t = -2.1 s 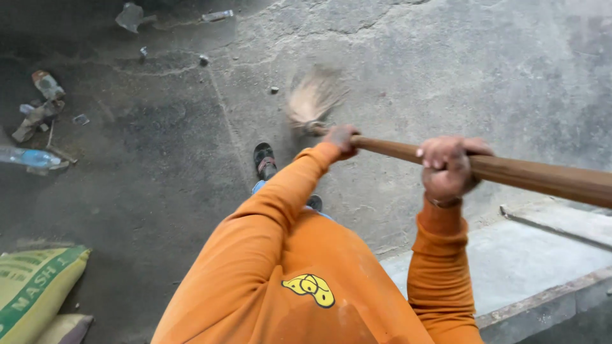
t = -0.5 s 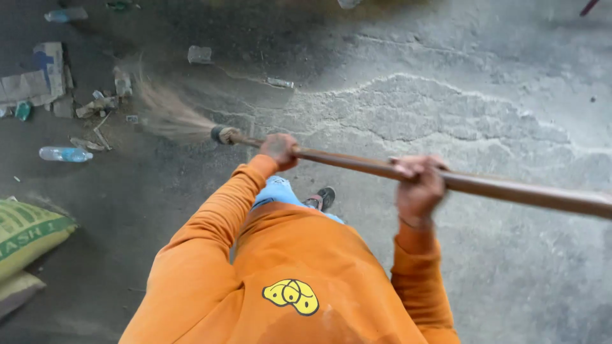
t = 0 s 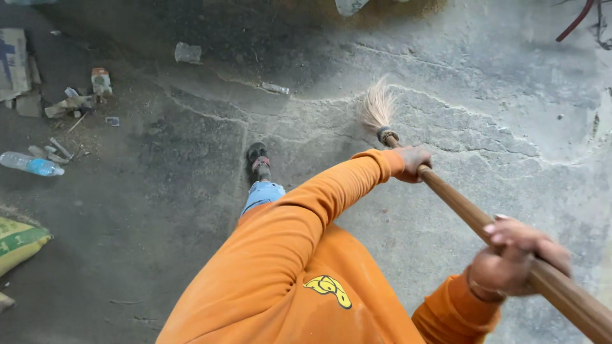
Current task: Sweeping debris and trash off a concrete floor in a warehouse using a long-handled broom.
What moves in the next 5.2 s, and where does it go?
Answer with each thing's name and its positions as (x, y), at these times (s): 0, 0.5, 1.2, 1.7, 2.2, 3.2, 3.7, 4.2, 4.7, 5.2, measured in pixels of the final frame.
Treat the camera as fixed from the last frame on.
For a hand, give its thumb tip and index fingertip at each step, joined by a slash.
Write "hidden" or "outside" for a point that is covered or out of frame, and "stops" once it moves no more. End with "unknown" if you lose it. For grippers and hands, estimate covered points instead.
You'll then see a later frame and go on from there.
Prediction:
long-handled broom: (442, 189) (298, 111) (381, 76) (284, 12) outside outside outside outside outside outside
cardboard piece with blue print: (11, 62) (11, 62) (11, 62) (11, 62) (11, 62) (11, 62) (11, 62) (11, 62) outside outside
clear plastic cup: (187, 54) outside hidden hidden hidden outside stops
small clear plastic tube: (275, 89) (226, 41) outside outside outside outside stops
crumpled cardboard strip: (69, 106) (69, 106) (69, 106) (69, 106) (69, 106) (69, 106) (69, 106) (69, 106) outside hidden
left hand: (420, 178)/(426, 175) (265, 120)/(262, 120) (364, 90)/(364, 87) (246, 42)/(245, 39) outside outside outside outside outside outside
right hand: (534, 235)/(535, 242) (383, 87)/(373, 101) (515, 65)/(504, 79) outside outside outside outside outside outside outside

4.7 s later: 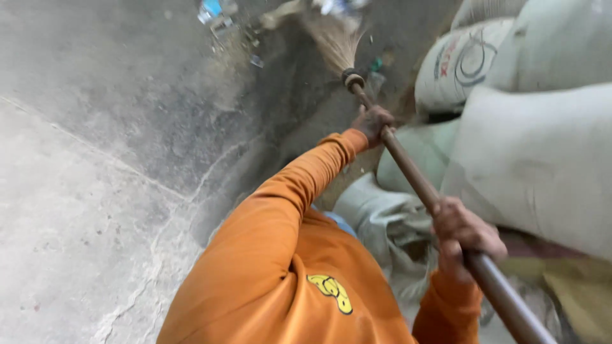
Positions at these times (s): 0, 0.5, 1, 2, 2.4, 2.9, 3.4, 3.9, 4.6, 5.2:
long-handled broom: (402, 158) (351, 194) (473, 136) (413, 110) (394, 79) (308, 70) outside outside outside outside
large plastic bottle with blue label: (210, 10) (210, 10) (210, 10) (210, 10) (210, 10) (210, 10) (210, 10) (210, 10) outside outside
cardboard piece with blue print: (339, 6) outside outside stops
crumpled cardboard strip: (279, 14) hidden hidden hidden hidden hidden hidden outside stops
left hand: (391, 134)/(386, 133) (309, 181)/(311, 179) (427, 127)/(426, 123) (370, 107)/(363, 104) (366, 71)/(357, 74) (283, 100)/(278, 95) outside/(331, 1) (190, 7)/(185, 14) outside outside
right hand: (453, 243)/(453, 242) (459, 215)/(452, 221) (610, 175)/(583, 181) (523, 111)/(516, 122) (532, 127)/(525, 125) (358, 10)/(365, 34) outside outside outside outside

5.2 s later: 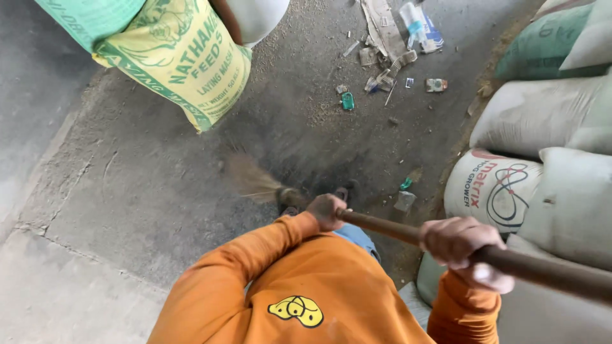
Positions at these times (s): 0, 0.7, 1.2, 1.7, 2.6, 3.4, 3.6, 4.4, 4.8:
long-handled broom: (373, 224) (449, 150) (435, 98) (480, 96) outside (418, 2) (419, 17) (253, 123) (324, 27)
large plastic bottle with blue label: (413, 21) outside stops
green plastic container: (347, 100) (347, 100) (347, 100) (347, 100) (347, 100) (347, 100) (347, 100) (347, 100) outside
left hand: (356, 201)/(345, 204) (406, 150)/(392, 155) (385, 118)/(380, 112) (432, 99)/(421, 103) (432, 20)/(427, 13) (381, 26)/(384, 23) (386, 25)/(377, 23) (262, 119)/(266, 128) (328, 25)/(330, 27)
right hand: (488, 270)/(473, 264) (608, 154)/(591, 160) (545, 73)/(537, 86) outside outside outside (504, 11)/(491, 10) (118, 177)/(125, 164) (317, 35)/(309, 37)

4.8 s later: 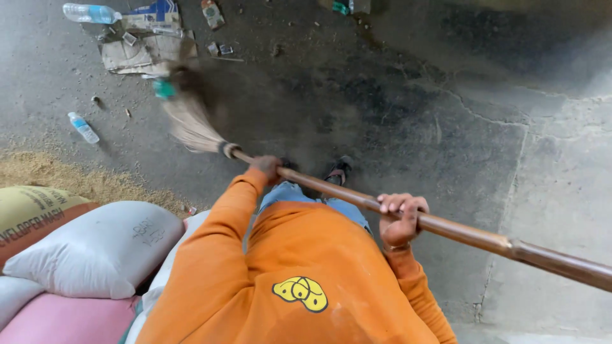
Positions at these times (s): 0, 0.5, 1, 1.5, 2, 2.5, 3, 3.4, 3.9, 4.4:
long-handled broom: (325, 187) (387, 207) (323, 163) (428, 138) (501, 101) (533, 121) (374, 69) (465, 24) outside outside
small plastic bottle with blue label: (83, 127) outside (41, 161) stops
green plastic container: (164, 89) (72, 40) (31, 18) stops
clear plastic cup: (361, 6) (361, 6) (361, 6) (361, 6) outside outside outside (116, 52) stops
green plastic scrap: (340, 8) (340, 8) (340, 8) (340, 8) (340, 8) (228, 1) (183, 76) stops
small clear plastic tube: hidden outside (51, 44) stops
left hand: (280, 176)/(279, 173) (372, 186)/(373, 180) (290, 149)/(293, 146) (403, 116)/(400, 111) (450, 102)/(450, 93) (504, 107)/(505, 101) (323, 77)/(321, 73) (430, 46)/(429, 39) (248, 17)/(245, 19) outside
right hand: (419, 207)/(412, 211) outside (365, 184)/(361, 189) (578, 249)/(543, 239) outside/(601, 118) unknown

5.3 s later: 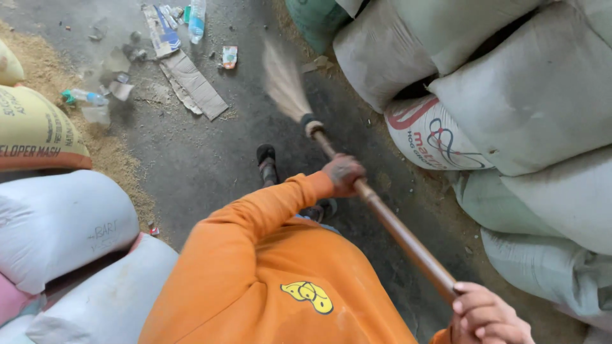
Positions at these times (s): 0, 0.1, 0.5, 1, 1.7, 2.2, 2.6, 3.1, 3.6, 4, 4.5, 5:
long-handled broom: (381, 210) (386, 200) (329, 167) (360, 184) (218, 44) outside outside outside outside outside outside outside
large plastic bottle with blue label: (197, 19) (197, 19) (197, 19) (197, 19) outside hidden hidden hidden hidden hidden hidden hidden
cardboard piece with blue print: (161, 31) (161, 31) (161, 31) (161, 31) (161, 31) (161, 31) outside hidden hidden hidden hidden hidden
flat brown cardboard piece: (194, 85) (194, 85) (194, 85) (194, 85) (194, 85) (194, 85) outside hidden hidden hidden hidden hidden
clear plastic cup: (96, 114) (96, 113) (96, 113) (96, 113) (96, 113) (96, 113) (96, 113) (96, 113) (96, 113) (96, 113) (96, 113) outside
crumpled cardboard strip: (125, 65) (107, 59) (101, 46) (101, 46) (101, 46) (101, 46) (101, 46) hidden hidden hidden hidden hidden
left hand: (357, 188)/(353, 181) (367, 183)/(364, 176) (312, 156)/(315, 149) (334, 168)/(336, 164) (208, 45)/(197, 50) (237, 57)/(233, 69) outside outside/(228, 8) (234, 4)/(227, 5) (181, 5)/(177, 13) (151, 13)/(147, 16) outside
right hand: (500, 332)/(481, 322) (484, 324)/(471, 316) (382, 210)/(378, 214) unknown

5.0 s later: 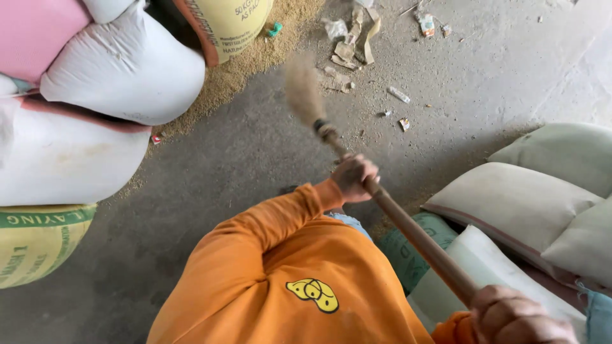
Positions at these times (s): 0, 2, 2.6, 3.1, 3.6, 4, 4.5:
long-handled broom: (394, 212) (496, 53) (494, 76) (500, 75) (555, 49) (577, 39) (527, 21)
clear plastic cup: (335, 29) outside stops
left hand: (377, 183)/(370, 182) (471, 54)/(457, 57) (434, 95)/(432, 94) (420, 102)/(411, 102) (487, 64)/(488, 62) (510, 54)/(511, 50) (463, 57)/(456, 56)
right hand: (487, 334)/(510, 341) outside outside/(610, 83) outside outside outside outside

